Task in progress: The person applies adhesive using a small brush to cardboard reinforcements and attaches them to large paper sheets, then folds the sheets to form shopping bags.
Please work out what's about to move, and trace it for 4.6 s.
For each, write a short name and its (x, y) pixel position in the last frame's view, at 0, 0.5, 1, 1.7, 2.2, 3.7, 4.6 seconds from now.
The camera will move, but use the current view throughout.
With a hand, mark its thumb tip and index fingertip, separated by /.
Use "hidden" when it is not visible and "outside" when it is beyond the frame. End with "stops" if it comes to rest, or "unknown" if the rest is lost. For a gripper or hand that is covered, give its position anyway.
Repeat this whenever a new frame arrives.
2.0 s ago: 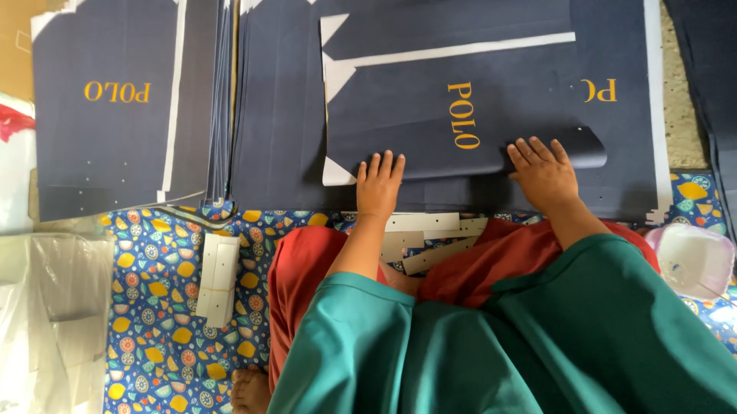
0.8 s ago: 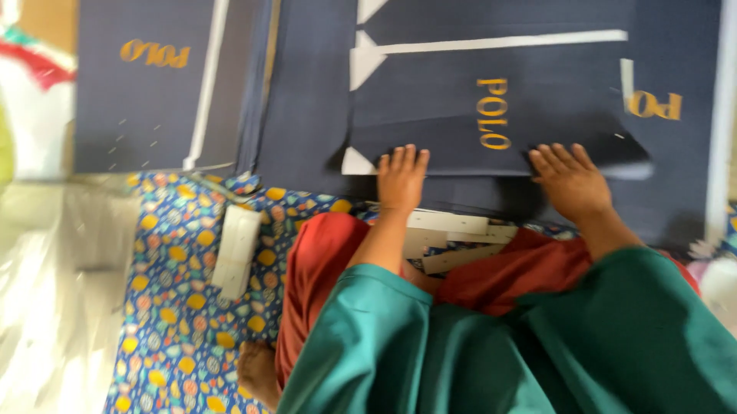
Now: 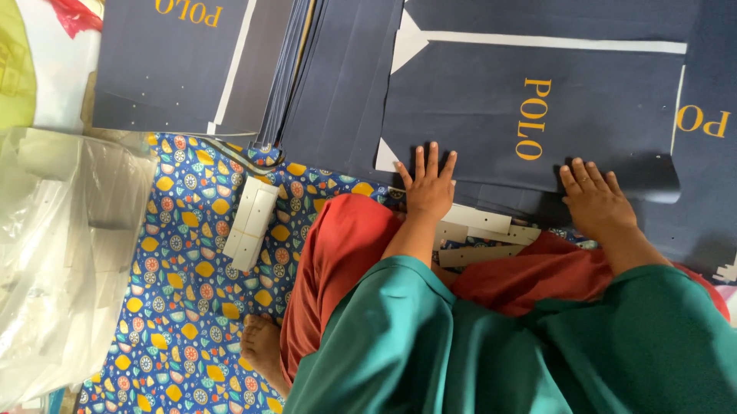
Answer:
left hand: (452, 181)/(453, 153) (458, 177)/(453, 150) (463, 171)/(449, 146) (464, 174)/(461, 149) (477, 178)/(456, 144) stops
right hand: (566, 199)/(565, 167) (560, 193)/(565, 160) (566, 181)/(579, 157) (565, 181)/(581, 158) (565, 186)/(582, 162) (647, 201)/(708, 187) (473, 216)/(485, 178)

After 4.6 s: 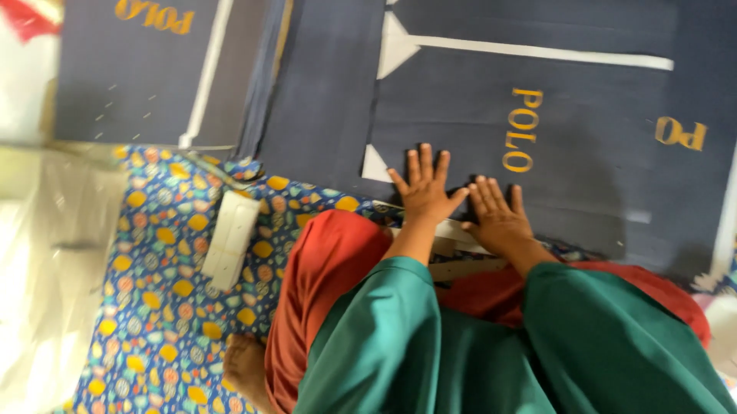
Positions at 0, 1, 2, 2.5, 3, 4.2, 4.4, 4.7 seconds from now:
folded navy POLO paper bag: (518, 98) (519, 106) (514, 107) (510, 113) (509, 95) (435, 102) (419, 80) (278, 27)
left hand: (465, 190)/(444, 153) (448, 189)/(416, 147) (446, 188)/(414, 147) (438, 190)/(405, 147) (428, 167)/(412, 150) (359, 164)/(353, 157) (309, 160)/(301, 149) (182, 163)/(158, 181)
right hand: (461, 225)/(472, 186) (480, 221)/(499, 184) (587, 211)/(610, 204) (612, 218)/(626, 204) (572, 197)/(576, 192) unknown

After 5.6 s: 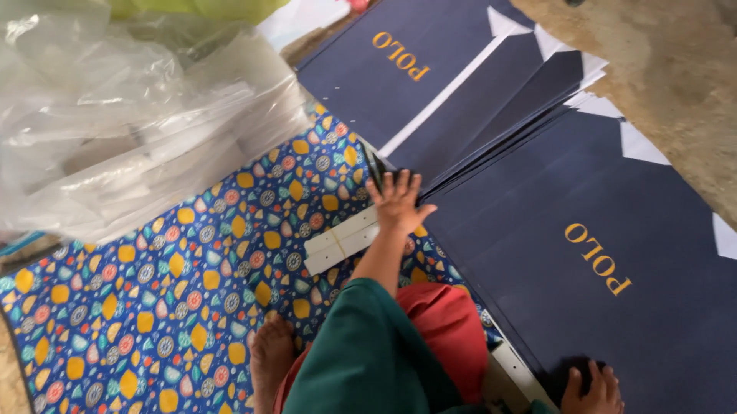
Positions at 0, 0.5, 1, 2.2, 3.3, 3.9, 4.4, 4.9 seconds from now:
large navy POLO sheet with beige back: (633, 293) (633, 293) (633, 293) (633, 293) (681, 339) outside (634, 301) (610, 285)
left hand: (434, 207)/(415, 176) (517, 304)/(525, 265) (529, 372)/(559, 355) (533, 372)/(559, 354) outside (603, 304)/(606, 307) (530, 320)/(518, 324) (502, 313)/(499, 325)
right hand: (572, 363)/(592, 359) (558, 376)/(581, 358) (537, 397)/(578, 396) outside outside outside outside outside

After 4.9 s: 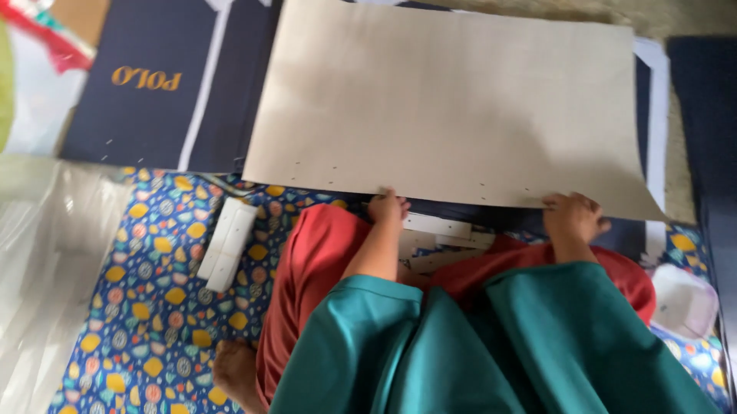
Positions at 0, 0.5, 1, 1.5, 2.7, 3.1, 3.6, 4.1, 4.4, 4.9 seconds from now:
large navy POLO sheet with beige back: (449, 106) (454, 102) (473, 101) (473, 107) (467, 108) (488, 111) (483, 113) (469, 104) stops
punched cardboard reinforcement strips: (438, 227) (438, 227) (438, 227) (438, 227) (438, 227) (438, 227) (474, 232) (480, 217) (478, 246) (474, 253)
left hand: (391, 187)/(398, 197) (489, 213)/(488, 200) (504, 190)/(510, 179) (508, 201)/(518, 188) (495, 189)/(495, 181) (495, 198)/(501, 191) (448, 227)/(451, 221) (476, 230)/(463, 210) (483, 234)/(473, 224) (482, 250)/(474, 230)
right hand: (556, 208)/(546, 198) (547, 194)/(539, 193) (529, 177)/(559, 161) (548, 181)/(566, 157) (505, 197)/(506, 196) (477, 251)/(478, 249) (483, 241)/(481, 236) (493, 219)/(492, 210) (472, 249)/(473, 212) (473, 242)/(471, 225)

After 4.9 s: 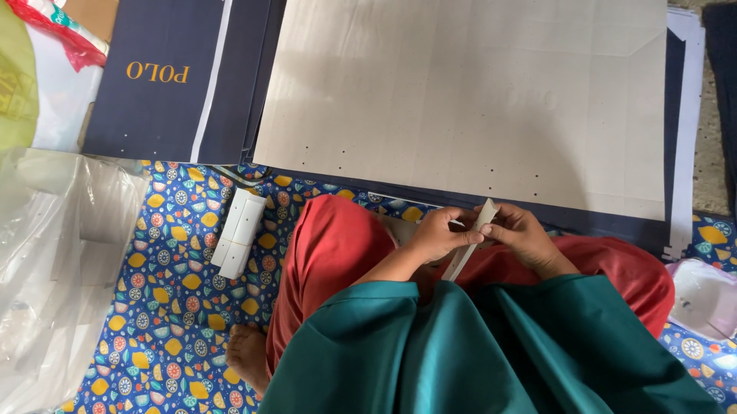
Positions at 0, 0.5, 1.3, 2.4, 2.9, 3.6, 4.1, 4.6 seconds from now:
punched cardboard reinforcement strips: (471, 239) (466, 236) (460, 224) (464, 218) (460, 192) (462, 215) (463, 212) (457, 205)
left hand: (485, 236)/(478, 216) (477, 226)/(469, 210) (459, 193)/(450, 188) (458, 191)/(451, 187) (420, 171)/(412, 170) (456, 192)/(450, 186) (448, 188)/(447, 186) (444, 193)/(443, 186)
right hand: (476, 229)/(476, 211) (479, 226)/(479, 212) (466, 236)/(465, 215) (462, 239)/(463, 219) (475, 225)/(480, 209) (464, 230)/(462, 217) (476, 218)/(475, 210) (469, 227)/(476, 210)

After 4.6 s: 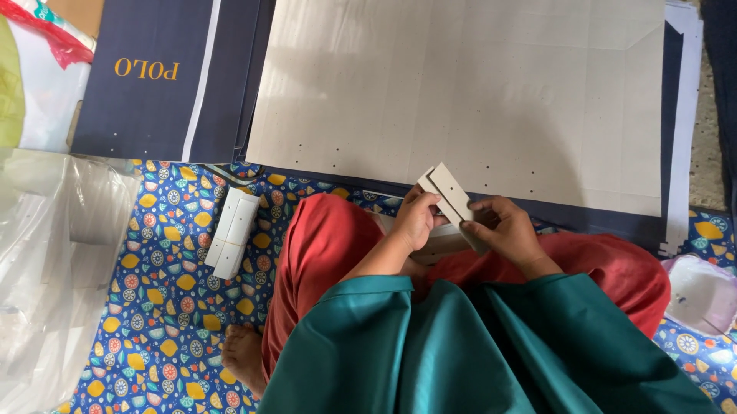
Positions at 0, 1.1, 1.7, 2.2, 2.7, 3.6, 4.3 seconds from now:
punched cardboard reinforcement strips: (454, 205) (598, 286) (591, 262) (590, 259) stops
small glue brush: hidden outside (712, 320) (719, 319) (715, 328) (717, 329) (729, 333)
left hand: (441, 192)/(440, 185) (557, 261)/(548, 257) (547, 250)/(539, 249) (545, 246)/(536, 247) (544, 247)/(535, 247) (543, 245)/(534, 247) (541, 250)/(530, 255)
right hand: (466, 226)/(473, 209) (649, 304)/(650, 303) (732, 330)/(730, 343) (734, 329)/(730, 333) (730, 340)/(726, 345) (720, 345)/(714, 341) outside

